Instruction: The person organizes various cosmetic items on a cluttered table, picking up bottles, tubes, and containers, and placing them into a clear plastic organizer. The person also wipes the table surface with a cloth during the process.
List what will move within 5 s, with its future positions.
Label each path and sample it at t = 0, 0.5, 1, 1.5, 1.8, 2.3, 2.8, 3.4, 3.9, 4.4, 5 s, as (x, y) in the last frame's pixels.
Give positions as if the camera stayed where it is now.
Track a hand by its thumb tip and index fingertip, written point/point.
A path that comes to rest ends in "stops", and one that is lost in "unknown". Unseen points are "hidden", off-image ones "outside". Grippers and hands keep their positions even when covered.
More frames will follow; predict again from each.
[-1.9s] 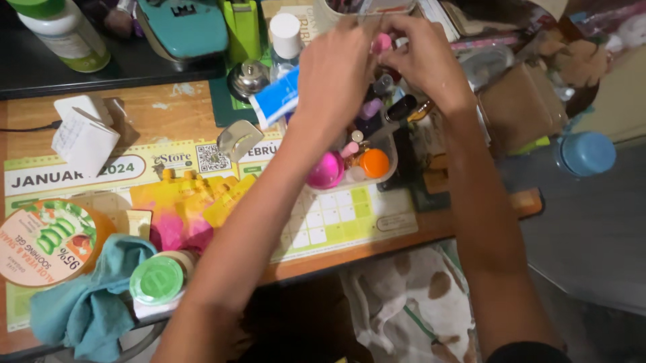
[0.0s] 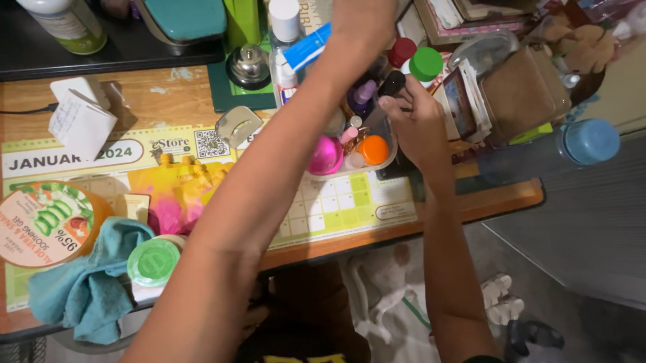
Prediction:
blue and white tube: hidden hidden (280, 52) (269, 74) (272, 73) (244, 103) (249, 108) (285, 87) (260, 70) (249, 76) (232, 84)
white bottle with pink cap: hidden hidden (379, 33) (373, 36) (375, 37) (376, 45) (374, 45) (386, 35) (390, 31) (365, 63) hidden
pink spray bottle with clear cap: hidden hidden (349, 76) (347, 77) (348, 72) (352, 62) (351, 63) (363, 32) outside outside outside
right hand: (383, 98)/(393, 84) (398, 84)/(403, 59) (380, 18)/(377, 2) (382, 24)/(374, 17) (382, 24)/(375, 20) (384, 30)/(377, 25) (382, 31)/(375, 24) (392, 25)/(386, 18) (404, 14)/(400, 5) (372, 56)/(365, 47) (356, 46)/(355, 29)

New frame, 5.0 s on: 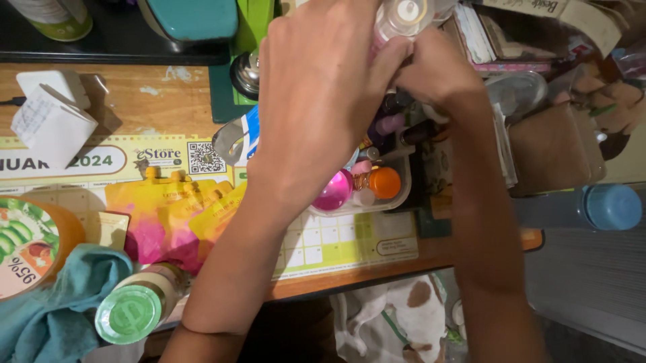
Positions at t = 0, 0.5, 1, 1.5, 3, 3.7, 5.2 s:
blue and white tube: (252, 126) (255, 118) (257, 124) (278, 116) (211, 275) (248, 187) hidden
white bottle with pink cap: hidden hidden hidden (434, 64) (410, 141) (373, 103) (366, 93)
pink spray bottle with clear cap: (396, 25) (396, 24) (394, 33) (408, 61) (360, 80) stops
left hand: (408, 40)/(379, 3) (414, 29)/(376, 22) (401, 43)/outside (409, 53)/(408, 9) (312, 201)/(314, 187) (328, 140)/(330, 143) (353, 243)/(361, 231)
right hand: (380, 71)/(380, 51) (413, 76)/(400, 75) (397, 89)/(387, 92) (454, 56)/(459, 45) (435, 137)/(458, 108) (382, 98)/(386, 71) (413, 171)/(423, 161)

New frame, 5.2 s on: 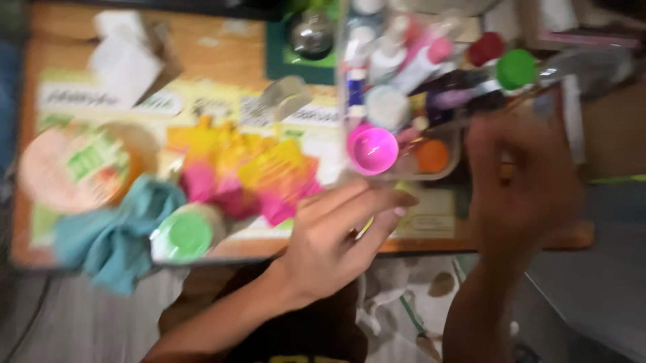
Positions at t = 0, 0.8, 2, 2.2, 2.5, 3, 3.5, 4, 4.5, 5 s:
blue and white tube: hidden (513, 146) (437, 129) (441, 123) (432, 119) (420, 120) (426, 126) stops
bunch of yellow and pink spouted sachets: (280, 179) (280, 179) (280, 179) (280, 179) (280, 179) (280, 179) (280, 179) (278, 197) (280, 196) (310, 210)
left hand: (391, 212)/(400, 200) (393, 221)/(393, 184) (354, 220)/(364, 213) (354, 221)/(362, 215) (356, 225)/(365, 217) (345, 228)/(356, 218) (304, 251)/(311, 243) (295, 272)/(299, 264) (286, 252)/(281, 233) (293, 238)/(266, 204)
right hand: (455, 149)/(467, 138) (493, 148)/(517, 142) (440, 135)/(450, 126) (443, 126)/(456, 119) (435, 127)/(447, 120) (432, 127)/(447, 113) (430, 168)/(447, 161) (275, 229)/(287, 196) (288, 229)/(286, 190) (307, 231)/(319, 218)

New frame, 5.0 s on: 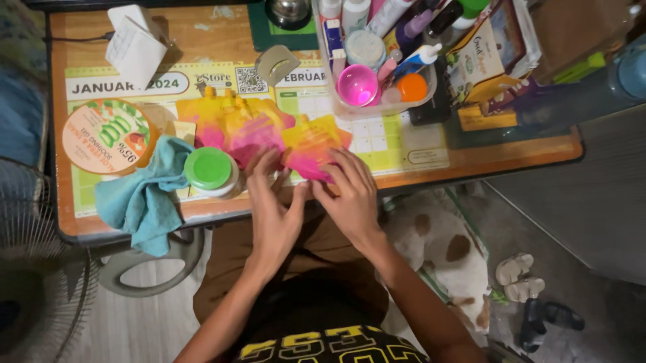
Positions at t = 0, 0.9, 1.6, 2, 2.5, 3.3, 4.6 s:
bunch of yellow and pink spouted sachets: (315, 147) (332, 151) (346, 168) (345, 172) (419, 86) (411, 77) (412, 90)
left hand: (302, 181)/(275, 148) (328, 193)/(311, 149) (345, 177)/(338, 153) (340, 173)/(341, 160) (393, 99)/(398, 75) (376, 84)/(374, 79) (329, 237)/(321, 195)
right hand: (315, 180)/(325, 166) (352, 156)/(363, 140) (360, 164)/(362, 152) (362, 172)/(361, 160) (446, 91)/(440, 86) (428, 69)/(430, 81) unknown

